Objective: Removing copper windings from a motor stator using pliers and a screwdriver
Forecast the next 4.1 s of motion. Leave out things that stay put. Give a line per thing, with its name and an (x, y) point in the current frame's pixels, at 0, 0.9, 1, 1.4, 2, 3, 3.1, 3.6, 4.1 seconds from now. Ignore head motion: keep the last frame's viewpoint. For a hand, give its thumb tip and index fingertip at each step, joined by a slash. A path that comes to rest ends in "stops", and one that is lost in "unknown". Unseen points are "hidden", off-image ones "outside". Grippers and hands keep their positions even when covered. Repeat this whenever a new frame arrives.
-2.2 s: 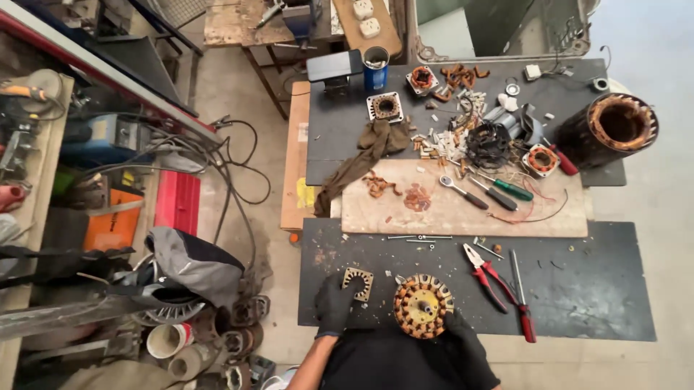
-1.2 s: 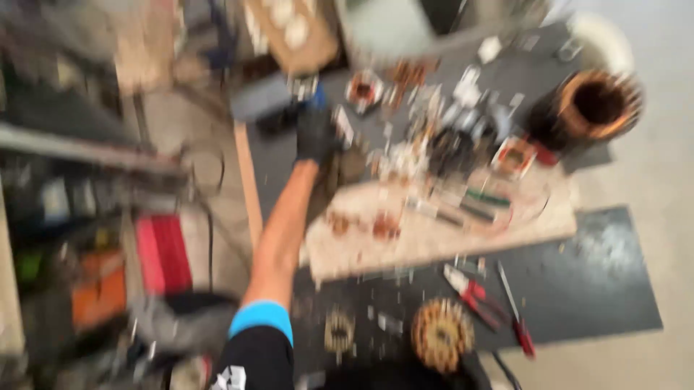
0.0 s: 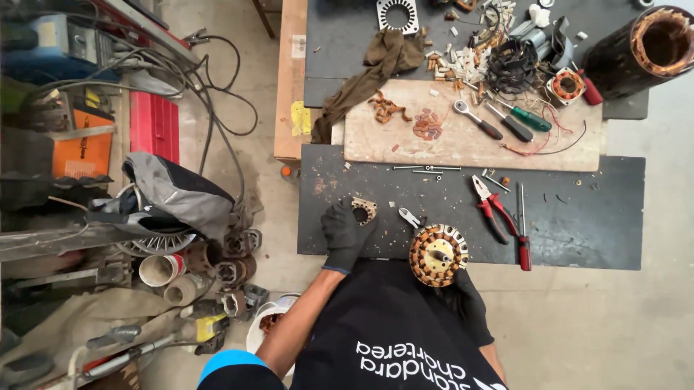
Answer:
round copper-wound stator with shaft: (438, 255) (436, 253) (432, 249) (380, 221) (369, 220) (369, 220) (368, 219) stops
left hand: (377, 216)/(349, 199) (388, 225)/(348, 200) (384, 221)/(341, 199) (356, 204)/(355, 206) (358, 207)/(350, 207) (347, 205)/(347, 207) (341, 193)/(343, 199) (343, 189)/(350, 203) (341, 194)/(343, 193)
right hand: (458, 269)/(441, 254) (455, 265)/(439, 252) (451, 259)/(434, 249) (396, 222)/(394, 217) (383, 217)/(387, 214) (395, 209)/(398, 204) (399, 200)/(402, 198) (389, 180)/(385, 195) (404, 199)/(412, 196)

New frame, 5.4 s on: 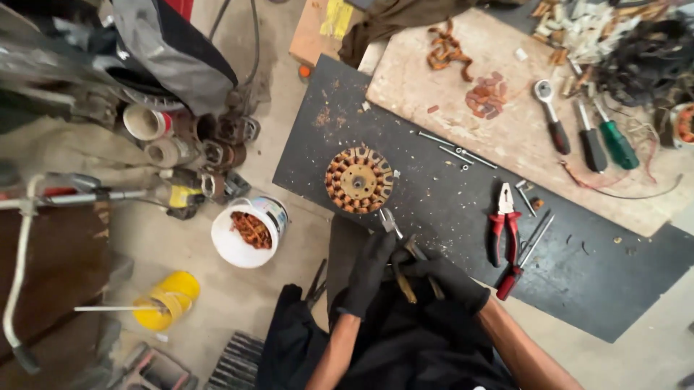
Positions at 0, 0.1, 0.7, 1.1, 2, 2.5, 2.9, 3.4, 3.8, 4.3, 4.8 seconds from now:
dark-handled diagonal cutting pliers: (408, 253) (405, 244) (415, 232) (425, 222) (407, 238) (419, 228) (407, 216) (405, 232) (412, 234) (421, 234) (408, 238)
left hand: (390, 224)/(393, 229) (395, 221)/(396, 225) (398, 217)/(409, 216) (410, 235)/(410, 212) (410, 233)/(424, 233) (413, 223)/(432, 215) (398, 208)/(418, 202) (418, 216)/(417, 220) (415, 217)/(427, 216) (422, 230)/(429, 218) (407, 245)/(404, 229)
right hand: (395, 269)/(387, 255) (395, 262)/(387, 250) (414, 241)/(406, 242) (417, 221)/(414, 243) (417, 263)/(411, 274) (433, 246)/(418, 263) (419, 232)/(415, 245) (425, 258)/(425, 266) (426, 254)/(421, 270) (445, 247)/(436, 249) (427, 250)/(424, 232)

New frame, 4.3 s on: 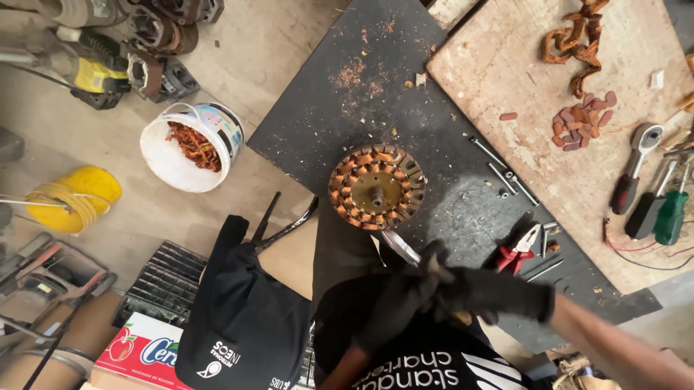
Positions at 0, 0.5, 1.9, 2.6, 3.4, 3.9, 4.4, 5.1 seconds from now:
dark-handled diagonal cutting pliers: (425, 268) (414, 278) (399, 263) (396, 269) (394, 266) (396, 265) (392, 262) (404, 270)
left hand: (432, 273)/(440, 252) (414, 295)/(414, 270) (385, 276)/(376, 265) (381, 272)/(377, 264) (354, 248)/(322, 226) (407, 184)/(389, 130) (401, 178)/(379, 134) (403, 179)/(389, 130)
right hand: (452, 298)/(439, 291) (434, 302)/(434, 274) (411, 277)/(410, 286) (400, 298)/(385, 280) (404, 300)/(388, 285) (398, 293)/(393, 257) (394, 282)/(388, 251) (416, 303)/(385, 279)

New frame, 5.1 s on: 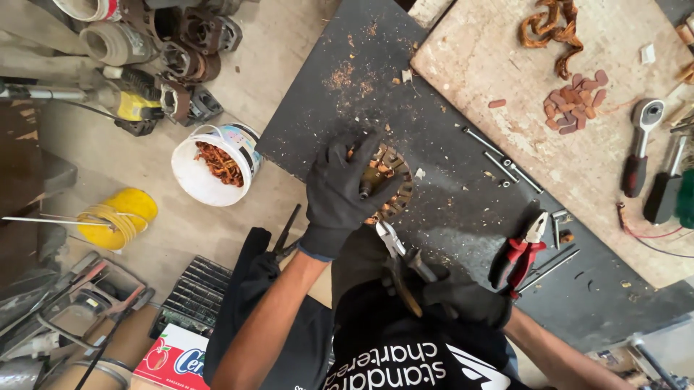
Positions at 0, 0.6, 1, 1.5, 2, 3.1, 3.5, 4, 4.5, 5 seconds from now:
round copper-wound stator with shaft: (371, 184) (380, 179) (377, 181) (373, 181) (374, 174) (375, 177) (378, 174) (381, 172) (385, 175) (392, 178)
dark-handled diagonal cutting pliers: (408, 266) (411, 265) (409, 265) (420, 264) (418, 263) (419, 267) (418, 267) (423, 263) (423, 258) (415, 253)
left hand: (400, 176)/(381, 130) (406, 175)/(385, 126) (403, 179)/(382, 128) (402, 172)/(383, 127) (403, 172)/(385, 127) (405, 169)/(384, 126) (405, 171)/(385, 125) (407, 169)/(387, 124) (415, 173)/(391, 131) (389, 195)/(354, 131)
right hand: (420, 297)/(390, 276) (410, 304)/(382, 271) (414, 298)/(394, 284) (438, 298)/(420, 302) (435, 293)/(406, 288) (437, 301)/(408, 303) (432, 304)/(404, 289) (444, 298)/(413, 294) (431, 287)/(421, 281) (418, 277)/(408, 263)

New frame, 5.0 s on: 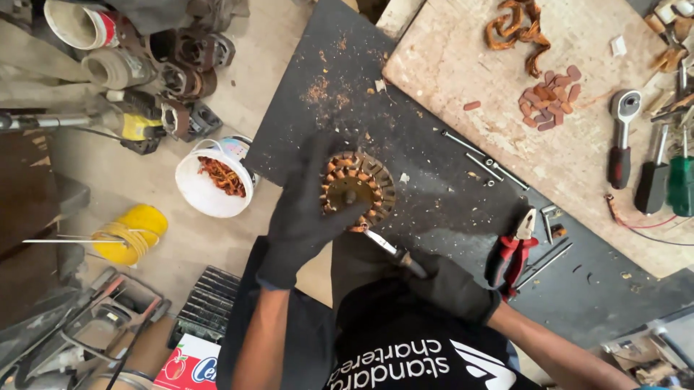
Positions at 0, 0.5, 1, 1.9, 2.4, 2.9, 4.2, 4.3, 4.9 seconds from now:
dark-handled diagonal cutting pliers: (403, 258) (401, 262) (407, 261) (416, 259) (415, 252) (408, 260) (382, 276) (389, 275) (397, 275)
left hand: (364, 206)/(325, 147) (350, 230)/(364, 245) (354, 227)/(362, 243) (358, 225)/(363, 238) (355, 228)/(357, 243) (354, 228)/(348, 248) (367, 270)/(375, 271) (383, 275)/(384, 264) (384, 270)/(386, 254)
right hand: (407, 281)/(398, 268) (413, 290)/(408, 282) (427, 295)/(408, 289) (427, 283)/(407, 277) (435, 264)/(419, 273) (420, 278)/(411, 282) (396, 312)/(381, 280) (402, 312)/(384, 283) (408, 302)/(404, 301)

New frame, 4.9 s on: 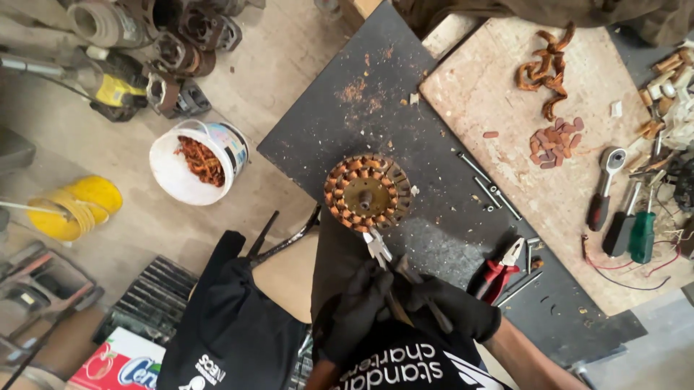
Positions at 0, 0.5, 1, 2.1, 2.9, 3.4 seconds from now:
left hand: (389, 273)/(389, 259) (389, 278)/(396, 265) (388, 274)/(394, 271) (384, 274)/(391, 265) (387, 269)/(389, 264) (389, 274)/(403, 274)
right hand: (409, 306)/(404, 306) (409, 314)/(399, 309) (409, 307)/(401, 314) (403, 313)/(393, 299) (394, 306)/(387, 308) (386, 294)/(387, 283)

